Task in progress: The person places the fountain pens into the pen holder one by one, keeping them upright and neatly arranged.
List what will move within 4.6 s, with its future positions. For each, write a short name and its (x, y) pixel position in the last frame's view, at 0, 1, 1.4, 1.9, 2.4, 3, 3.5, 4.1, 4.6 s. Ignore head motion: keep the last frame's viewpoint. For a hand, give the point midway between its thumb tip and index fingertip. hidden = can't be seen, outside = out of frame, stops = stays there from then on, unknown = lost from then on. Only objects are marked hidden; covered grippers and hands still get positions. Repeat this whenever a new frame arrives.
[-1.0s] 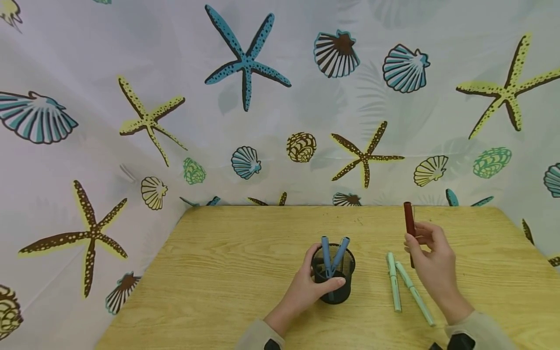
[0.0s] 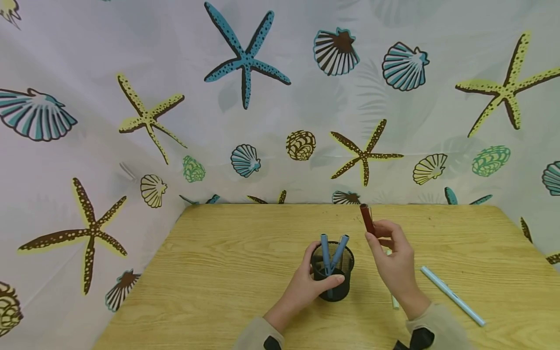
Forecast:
dark red fountain pen: (371, 228) (350, 232) (350, 233) (355, 241) (340, 257) stops
right hand: (347, 224) (330, 226) (329, 226) (334, 234) (332, 238) (333, 238) (341, 240) (353, 242) (364, 246)

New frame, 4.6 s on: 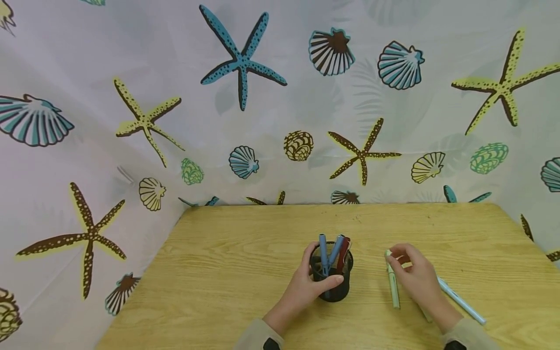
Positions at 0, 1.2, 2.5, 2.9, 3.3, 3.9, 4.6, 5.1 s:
light blue fountain pen: (453, 295) (453, 295) (439, 279) (438, 278) (436, 279) (432, 274) (427, 268) (425, 262)
right hand: (362, 246) (387, 251) (403, 264) (402, 267) (403, 268) (400, 263) (396, 254) (391, 246)

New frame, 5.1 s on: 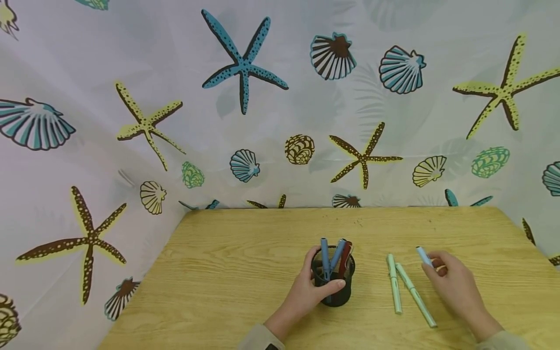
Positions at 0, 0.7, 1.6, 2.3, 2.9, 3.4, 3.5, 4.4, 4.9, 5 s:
light blue fountain pen: (431, 268) (418, 264) (402, 267) (387, 263) (373, 256) (366, 246) (366, 245) (352, 259) (350, 265) (346, 266)
right hand: (393, 250) (383, 249) (369, 245) (358, 241) (351, 237) (346, 230) (347, 228) (333, 241) (331, 245) (331, 246)

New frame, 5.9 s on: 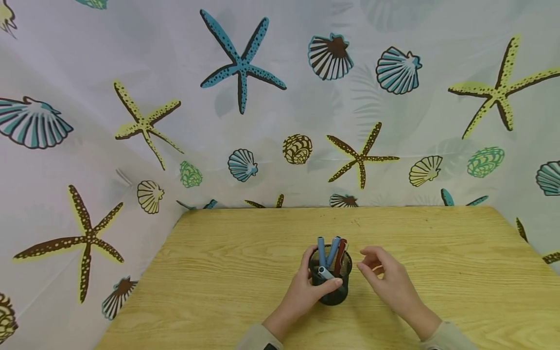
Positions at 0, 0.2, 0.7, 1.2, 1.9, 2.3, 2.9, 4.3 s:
right hand: (336, 249) (339, 250) (348, 253) (357, 258) (373, 262) (377, 264) stops

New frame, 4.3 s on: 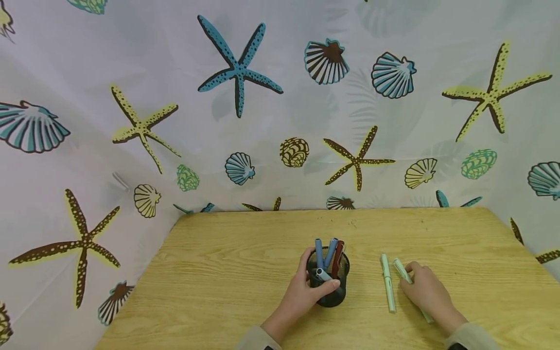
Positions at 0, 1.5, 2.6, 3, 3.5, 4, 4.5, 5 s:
mint green fountain pen: (411, 288) (402, 274) (373, 254) (364, 247) (357, 241) (348, 250) (343, 257) (341, 259)
right hand: (376, 265) (368, 250) (347, 238) (339, 234) (334, 227) (327, 235) (325, 243) (331, 246)

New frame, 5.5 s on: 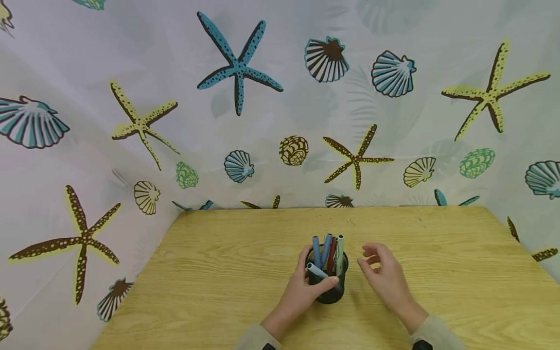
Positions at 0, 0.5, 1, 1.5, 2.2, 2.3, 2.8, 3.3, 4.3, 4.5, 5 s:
mint green fountain pen: (386, 295) (386, 295) (386, 295) (386, 281) (386, 280) (386, 280) (389, 280) (385, 282) (380, 265) (378, 262) (376, 255)
right hand: (337, 245) (346, 247) (351, 252) (357, 256) (361, 261) (361, 261) (362, 263) (358, 262) (350, 247) (350, 245) (349, 242)

